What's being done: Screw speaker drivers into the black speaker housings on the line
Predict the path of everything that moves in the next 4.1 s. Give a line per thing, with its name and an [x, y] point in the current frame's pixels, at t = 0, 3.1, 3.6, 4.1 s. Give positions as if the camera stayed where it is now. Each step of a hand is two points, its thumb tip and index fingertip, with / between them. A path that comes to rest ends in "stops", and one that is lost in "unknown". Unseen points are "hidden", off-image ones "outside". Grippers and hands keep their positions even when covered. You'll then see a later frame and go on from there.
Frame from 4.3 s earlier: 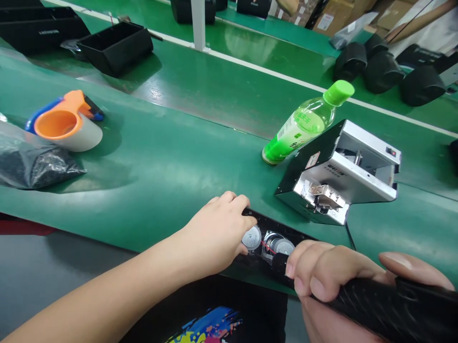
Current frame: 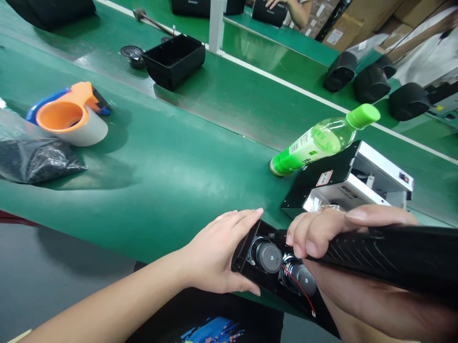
black speaker housing with two drivers: [285, 272] [285, 261] [286, 263] [288, 274]
left hand: [261, 297]/[266, 209] [261, 308]/[267, 212] [257, 301]/[266, 211] [246, 285]/[255, 210]

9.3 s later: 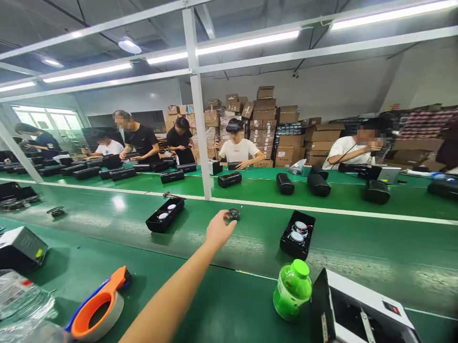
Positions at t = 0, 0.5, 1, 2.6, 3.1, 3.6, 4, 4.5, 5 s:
round speaker driver with red wire: [233, 215] [234, 203] outside outside outside outside outside outside outside
left hand: [246, 226]/[242, 221] [247, 206]/[242, 203] outside/[188, 332] outside unknown

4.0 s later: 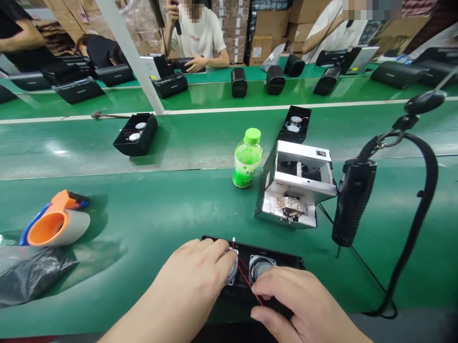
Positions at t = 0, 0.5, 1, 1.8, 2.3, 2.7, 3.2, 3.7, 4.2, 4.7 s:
left hand: [210, 273]/[231, 264] [218, 271]/[238, 265] [215, 271]/[233, 265] [217, 268]/[233, 262] [222, 271]/[232, 264] [225, 270]/[235, 262] [222, 267]/[232, 263] [221, 271]/[231, 268] stops
right hand: [259, 310]/[259, 301] [273, 283]/[255, 277] [289, 289]/[257, 274] [281, 286]/[258, 276] [275, 285]/[260, 273] [275, 286]/[260, 274] [275, 287]/[260, 278] [275, 286]/[261, 281] [277, 285]/[257, 273] [275, 288]/[258, 276]

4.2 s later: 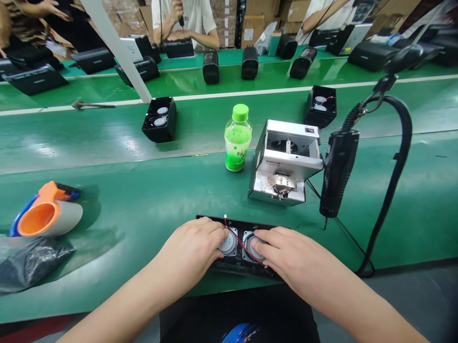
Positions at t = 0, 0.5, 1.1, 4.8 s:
black electric screwdriver: [339, 174] [339, 174] [339, 174] [349, 201]
left hand: [216, 250]/[225, 242] [217, 249]/[226, 244] [215, 248]/[224, 244] [253, 258]/[253, 239]
right hand: [269, 255]/[250, 247] [267, 257]/[251, 249] [269, 256]/[252, 248] [397, 209]/[333, 175]

